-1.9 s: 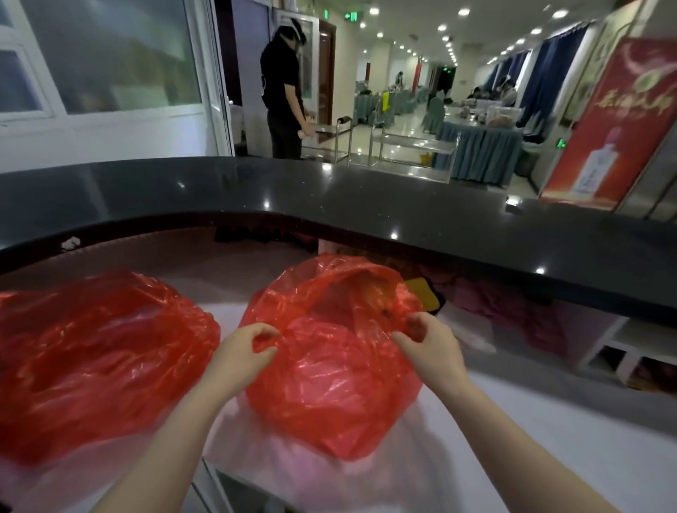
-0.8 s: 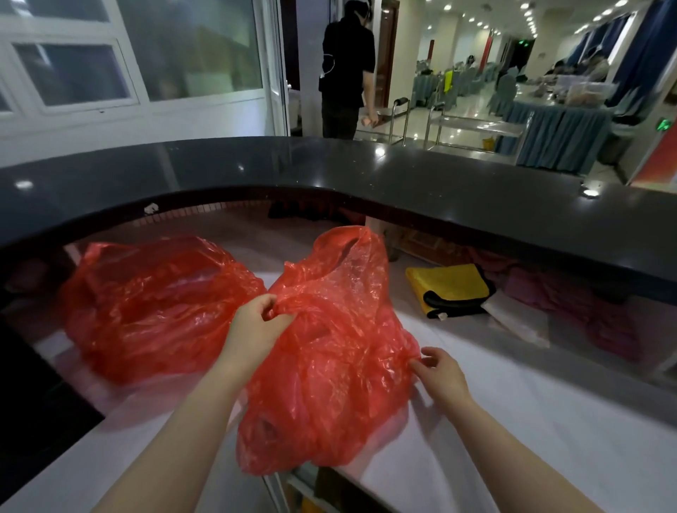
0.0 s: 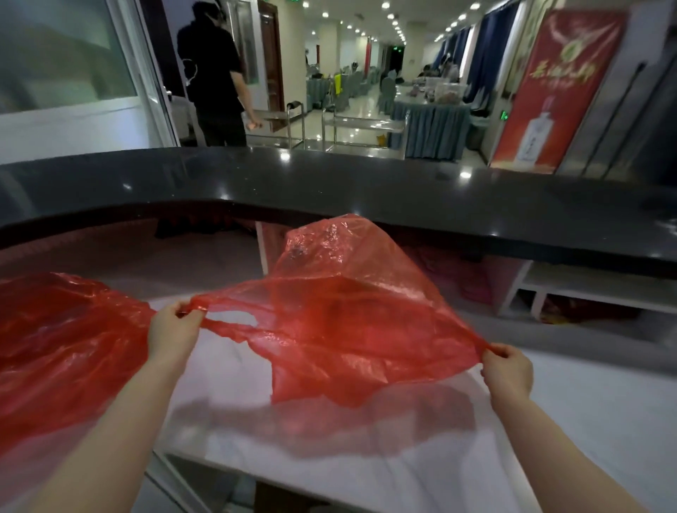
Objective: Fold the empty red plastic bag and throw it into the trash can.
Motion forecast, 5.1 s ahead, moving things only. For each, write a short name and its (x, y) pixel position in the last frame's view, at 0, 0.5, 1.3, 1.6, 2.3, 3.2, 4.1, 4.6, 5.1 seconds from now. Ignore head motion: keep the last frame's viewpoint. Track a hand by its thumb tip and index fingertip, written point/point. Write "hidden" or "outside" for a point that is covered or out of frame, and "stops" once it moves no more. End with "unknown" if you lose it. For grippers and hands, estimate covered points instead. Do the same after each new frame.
red plastic bag: (344, 315) (379, 319) (390, 363) (390, 371) (379, 372) (385, 383) (391, 345) (396, 342) (368, 345)
left hand: (200, 306)/(201, 304) (185, 340)/(197, 322) (225, 402)/(246, 394) (230, 392)/(248, 394) (323, 440)/(315, 436) (320, 340)/(341, 341) (333, 285)/(349, 264) (330, 274)/(341, 263) (257, 265)/(269, 261)
right hand: (483, 352)/(479, 347) (540, 352)/(532, 340) (518, 441)/(506, 400) (535, 408)/(502, 429) (505, 430)/(508, 425) (476, 375)/(477, 359) (438, 298)/(431, 303) (428, 296)/(430, 304) (469, 301)/(466, 300)

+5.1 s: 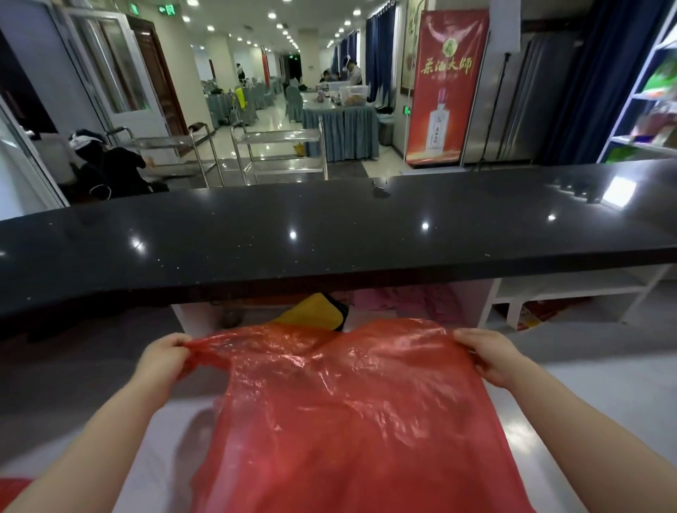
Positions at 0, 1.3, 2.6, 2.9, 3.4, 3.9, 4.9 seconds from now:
red plastic bag: (354, 428) (345, 459) (357, 506) (348, 509) outside outside outside
left hand: (185, 361)/(199, 353) (152, 377)/(152, 364) (252, 409)/(236, 374) (269, 472)/(272, 427) outside outside outside
right hand: (450, 335)/(446, 333) (467, 324)/(465, 331) (419, 387)/(422, 356) (438, 490)/(421, 454) outside outside outside

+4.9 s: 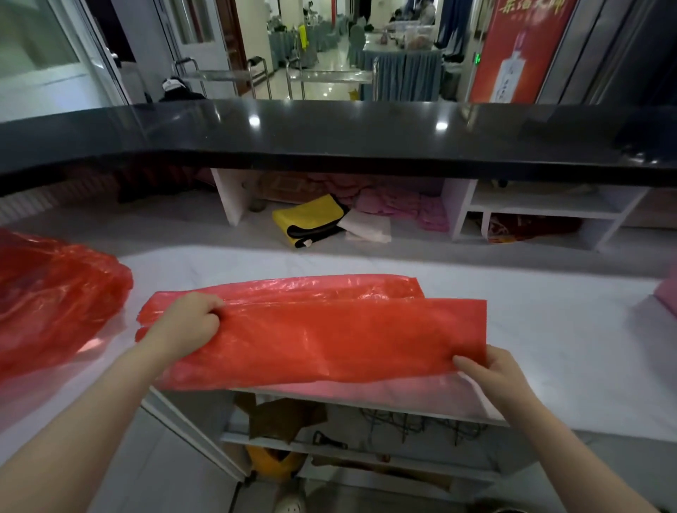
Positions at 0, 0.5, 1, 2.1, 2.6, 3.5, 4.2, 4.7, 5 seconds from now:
red plastic bag: (323, 333) (327, 302) (335, 298) (332, 305) (344, 307) (347, 294) (358, 291) (350, 281) (339, 282)
left hand: (207, 319)/(228, 325) (254, 287)/(259, 261) (277, 313)/(255, 291) (317, 299)/(321, 279) (332, 307)/(328, 268) (332, 292)/(331, 259) (302, 277)/(295, 256) (280, 276)/(282, 267) (241, 281)/(261, 277)
right hand: (452, 357)/(450, 359) (443, 311)/(435, 321) (449, 313)/(440, 314) (443, 303)/(446, 314) (457, 304)/(468, 325) (393, 282)/(409, 268) (406, 275)/(431, 256) (349, 305)/(358, 275) (306, 337)/(313, 303)

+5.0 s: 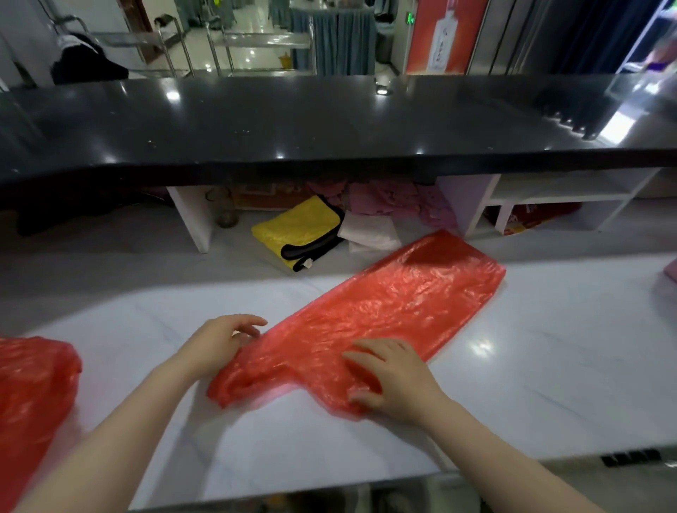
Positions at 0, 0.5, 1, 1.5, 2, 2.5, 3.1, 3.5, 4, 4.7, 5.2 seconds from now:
red plastic bag: (370, 317) (382, 319) (405, 304) (419, 324) (431, 326) (427, 321) (433, 298) stops
left hand: (240, 334)/(267, 325) (257, 347)/(293, 309) (335, 329)/(336, 329) (388, 323)/(373, 305) (420, 367)/(436, 319) (412, 361)/(417, 318) (388, 301)/(391, 315) (391, 319)/(394, 308) (402, 327)/(399, 308) (389, 306)/(376, 299) (413, 316)/(407, 308)
right hand: (348, 400)/(344, 351) (378, 370)/(370, 343) (397, 361)/(396, 337) (430, 373)/(448, 354) (445, 398)/(436, 359) (430, 431)/(432, 363) (474, 340)/(472, 356) (467, 319)/(476, 326) (453, 376)/(447, 339) (468, 299)/(473, 301) (468, 311)/(469, 304)

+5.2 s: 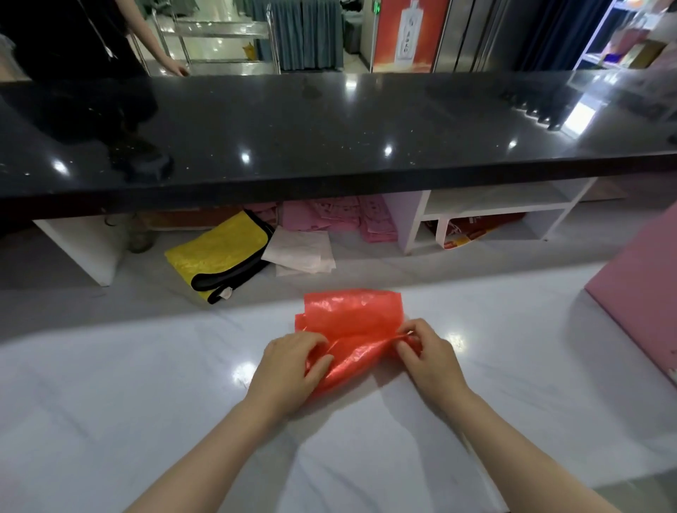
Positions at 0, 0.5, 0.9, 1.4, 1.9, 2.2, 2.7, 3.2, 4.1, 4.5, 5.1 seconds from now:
red plastic bag: (351, 336) (347, 334) (341, 327) (337, 324) (332, 325) (318, 331) (241, 357) stops
left hand: (330, 357)/(327, 345) (314, 326)/(301, 312) (327, 330)/(328, 304) (324, 326)/(327, 296) (314, 321)/(323, 288) (300, 319)/(297, 287) (162, 347)/(149, 308) outside outside outside outside
right hand: (396, 343)/(396, 336) (381, 311)/(396, 308) (348, 330)/(343, 298) (344, 323)/(338, 297) (346, 324)/(340, 294) (340, 325)/(333, 292) (212, 329)/(204, 304) (3, 404)/outside (104, 357)/(119, 348) (116, 305)/(121, 305) (97, 309)/(85, 306)

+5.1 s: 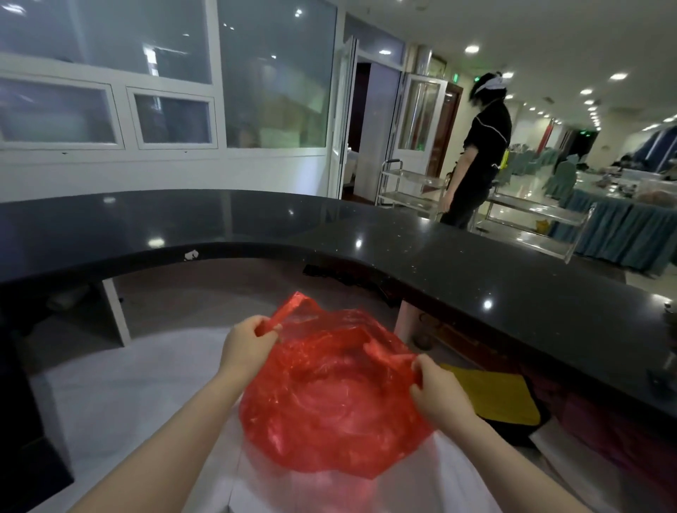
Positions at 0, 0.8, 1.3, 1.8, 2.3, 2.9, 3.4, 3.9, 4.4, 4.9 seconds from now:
red plastic bag: (333, 393) (348, 425) (352, 396) (330, 378) (339, 376) (359, 395) (359, 394) (339, 386) (305, 324) (367, 422)
left hand: (278, 326)/(278, 334) (370, 311)/(358, 285) (309, 290)/(321, 270) (281, 284)/(274, 260) (260, 296)/(256, 272) (204, 313)/(208, 300) (178, 328)/(195, 315) (179, 322)/(200, 327) (103, 279)/(146, 272) (132, 418)/(154, 398)
right hand: (415, 384)/(411, 376) (380, 375)/(372, 355) (442, 404)/(442, 394) (426, 376)/(419, 370) (434, 387)/(442, 346) (497, 404)/(498, 386) (522, 434)/(508, 419) (485, 411)/(472, 400) (450, 337)/(446, 319) (509, 484)/(497, 452)

